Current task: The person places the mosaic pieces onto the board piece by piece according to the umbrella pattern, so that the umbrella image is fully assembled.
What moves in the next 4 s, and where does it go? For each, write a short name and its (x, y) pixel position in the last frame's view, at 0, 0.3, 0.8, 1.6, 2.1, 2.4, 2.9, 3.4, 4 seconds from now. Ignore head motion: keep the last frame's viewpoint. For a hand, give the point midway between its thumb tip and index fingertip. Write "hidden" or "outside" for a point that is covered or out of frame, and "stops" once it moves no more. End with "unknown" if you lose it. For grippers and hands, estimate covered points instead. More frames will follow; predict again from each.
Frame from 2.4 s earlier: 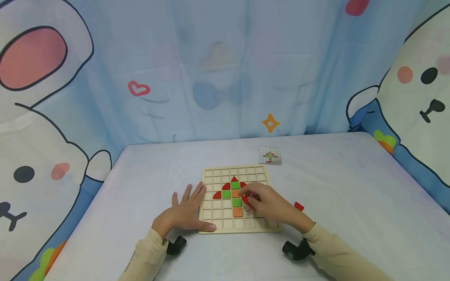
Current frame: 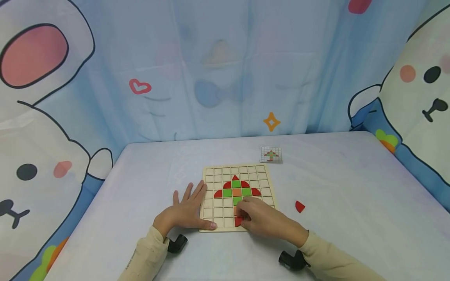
red quarter-circle mosaic piece: (300, 206) (300, 206) (300, 206) (286, 193) (278, 185) (267, 184) (246, 195) (229, 211) (229, 220)
right hand: (252, 219) (255, 216) (287, 194) (305, 202) (287, 184) (277, 182) (257, 191) (240, 206) (238, 216)

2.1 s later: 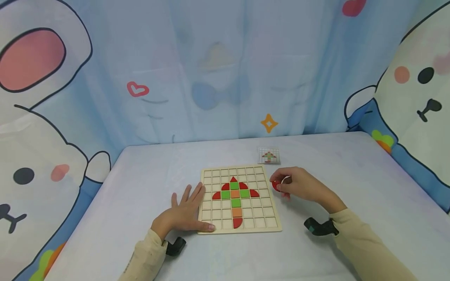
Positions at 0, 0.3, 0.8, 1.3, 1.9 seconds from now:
red quarter-circle mosaic piece: (276, 186) (265, 185) (244, 196) (228, 212) (227, 221)
right hand: (285, 184) (275, 183) (255, 193) (238, 207) (236, 218)

